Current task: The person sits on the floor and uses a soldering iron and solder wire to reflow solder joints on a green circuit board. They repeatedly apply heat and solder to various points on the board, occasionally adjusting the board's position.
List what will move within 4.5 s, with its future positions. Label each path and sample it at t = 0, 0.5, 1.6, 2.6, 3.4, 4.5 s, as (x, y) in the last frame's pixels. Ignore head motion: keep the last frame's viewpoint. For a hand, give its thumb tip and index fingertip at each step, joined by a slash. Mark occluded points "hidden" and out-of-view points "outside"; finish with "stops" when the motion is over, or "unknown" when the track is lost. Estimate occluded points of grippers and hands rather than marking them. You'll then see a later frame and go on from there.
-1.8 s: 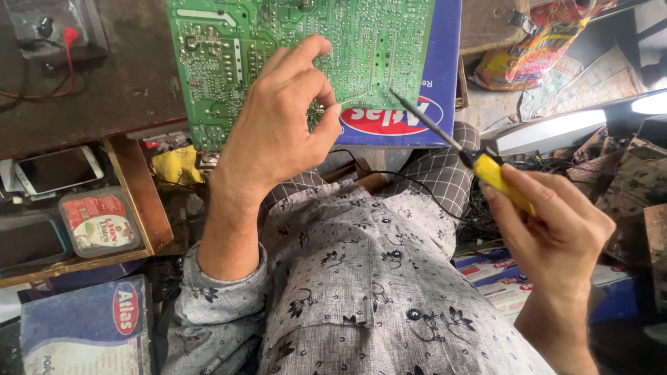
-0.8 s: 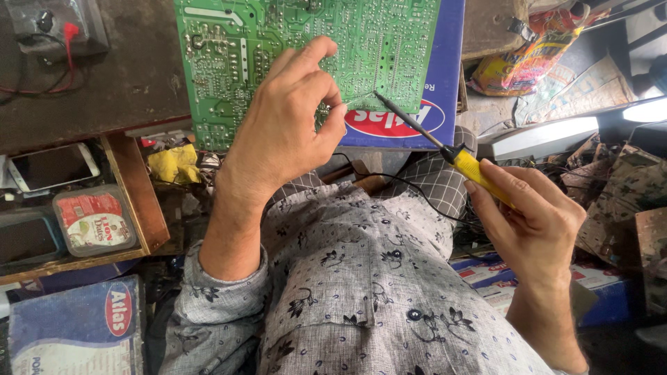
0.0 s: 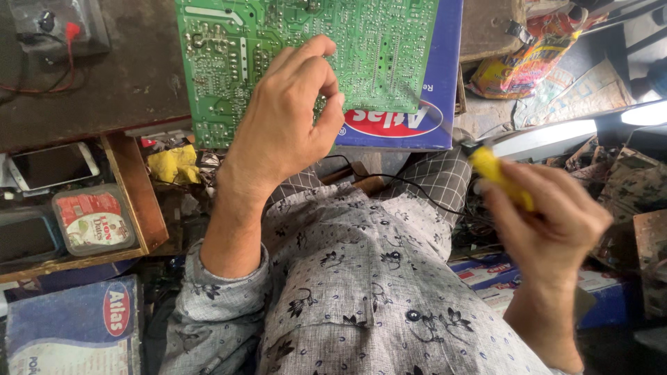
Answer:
yellow-handled soldering iron: (477, 156) (519, 70) (525, 82) (536, 87) (529, 94) (501, 92)
thin solder wire: (353, 94) hidden hidden hidden hidden (374, 75)
left hand: (336, 98)/(324, 95) (342, 65)/(327, 66) (332, 51)/(332, 41) (316, 63)/(331, 53) (357, 56)/(350, 55) (365, 73)/(356, 75)
right hand: (489, 177)/(507, 161) (554, 97)/(564, 68) (538, 107)/(572, 83) (554, 114)/(578, 92) (545, 123)/(568, 98) (542, 119)/(555, 91)

